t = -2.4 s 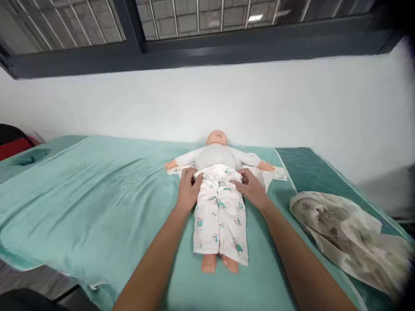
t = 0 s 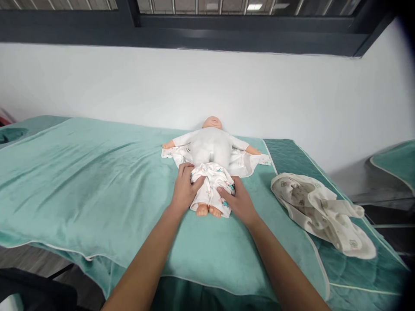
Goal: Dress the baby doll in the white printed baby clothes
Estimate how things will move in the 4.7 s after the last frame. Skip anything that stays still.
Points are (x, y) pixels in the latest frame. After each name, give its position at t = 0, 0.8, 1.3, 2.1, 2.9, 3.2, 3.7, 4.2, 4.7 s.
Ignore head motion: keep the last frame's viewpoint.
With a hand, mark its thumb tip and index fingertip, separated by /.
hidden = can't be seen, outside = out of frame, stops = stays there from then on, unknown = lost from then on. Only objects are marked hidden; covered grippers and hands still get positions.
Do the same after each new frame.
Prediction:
white baby pants with teal print: (212, 187) (210, 192) (209, 194) (214, 188) (217, 157) (215, 156) (218, 141) (182, 200) (173, 222)
left hand: (201, 175)/(198, 172) (210, 225)/(198, 185) (203, 219)/(192, 207) (170, 272)/(189, 207) (161, 124)/(108, 132) unknown
right hand: (219, 187)/(223, 182) (218, 228)/(222, 185) (219, 215)/(224, 205) (255, 209)/(250, 215) unknown

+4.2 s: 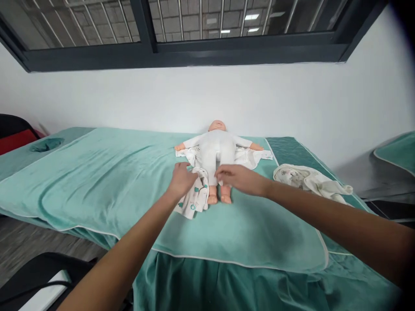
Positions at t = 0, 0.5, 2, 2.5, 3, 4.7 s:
baby doll with white cloth body: (217, 151) (217, 146) (147, 145) stops
white baby pants with teal print: (194, 194) (187, 213) (187, 213) (209, 174) (228, 160) (38, 308)
white baby shirt with teal print: (245, 157) (245, 157) (245, 157) (230, 156) (243, 179) outside
left hand: (199, 169)/(193, 165) (214, 145)/(217, 149) (145, 146)/(143, 148) (202, 166)/(204, 163) (218, 157)/(220, 143) (23, 290)/(26, 287)
right hand: (218, 176)/(217, 179) (220, 127)/(231, 125) (196, 135)/(202, 142) (221, 143)/(222, 146) (242, 177)/(235, 171) (236, 200)/(231, 195)

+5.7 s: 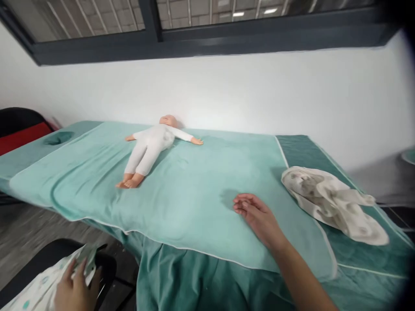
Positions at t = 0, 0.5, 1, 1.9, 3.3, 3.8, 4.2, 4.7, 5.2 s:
cream printed baby shirt: (321, 196) (321, 196) (321, 196) (300, 180) (250, 193) (251, 182) (234, 188) (223, 171) (221, 171)
cream printed baby pants: (353, 216) (353, 216) (353, 216) (324, 189) hidden (335, 212) stops
right hand: (244, 200)/(239, 197) (286, 309)/(277, 280) (295, 251)/(286, 248) (333, 171)/(329, 164) unknown

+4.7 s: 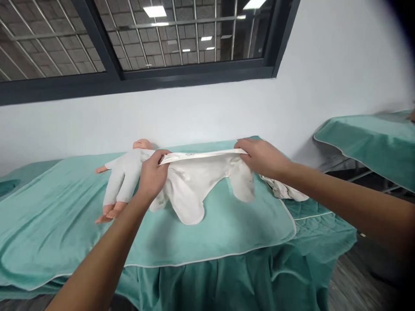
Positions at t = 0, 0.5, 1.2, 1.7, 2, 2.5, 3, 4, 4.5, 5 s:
cream printed baby shirt: (200, 175) (198, 176) (210, 187) (210, 188) (208, 176) stops
left hand: (167, 160)/(173, 155) (169, 154)/(170, 154) (182, 173)/(181, 171) (197, 173)/(192, 164) (198, 164)/(193, 155) (197, 165)/(195, 162) (197, 184)/(195, 190) (191, 180)/(189, 189) (191, 180)/(189, 189) (186, 178)/(187, 184)
right hand: (244, 153)/(237, 154) (246, 155)/(236, 155) (231, 166)/(228, 161) (216, 170)/(217, 162) (214, 164)/(215, 153) (212, 161)/(212, 157) (213, 180)/(217, 185) (251, 156)/(253, 155) (242, 160)/(241, 158) (228, 156)/(226, 154)

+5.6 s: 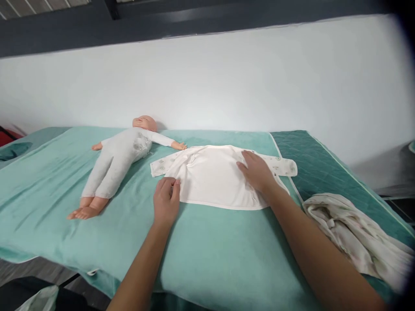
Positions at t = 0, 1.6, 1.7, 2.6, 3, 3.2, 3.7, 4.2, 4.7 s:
baby doll with white cloth body: (118, 151) (133, 152) (184, 153) (219, 167) (222, 171) (228, 173) (231, 178) stops
cream printed baby shirt: (214, 177) (214, 177) (214, 177) (214, 177) (195, 186) (199, 183) stops
left hand: (177, 182)/(179, 186) (123, 155)/(136, 158) (165, 159)/(175, 158) unknown

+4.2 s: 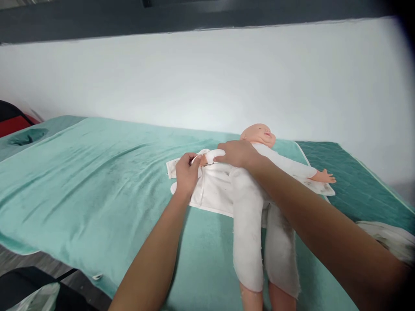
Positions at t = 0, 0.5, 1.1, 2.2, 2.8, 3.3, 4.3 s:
baby doll with white cloth body: (256, 190) (256, 191) (255, 191) (238, 176) (242, 184) stops
cream printed baby shirt: (216, 188) (216, 188) (218, 185) (220, 168) (228, 173) (224, 177) (224, 196)
left hand: (199, 156)/(200, 158) (206, 157)/(207, 161) (219, 161)/(218, 164) (244, 140)/(243, 144) (233, 209)/(234, 207) (177, 172)/(181, 157) (270, 149)/(272, 146)
right hand: (214, 158)/(222, 156) (215, 158)/(223, 156) (223, 157)/(223, 153) (264, 168)/(258, 154) (265, 168)/(259, 157) (265, 168)/(259, 158) unknown

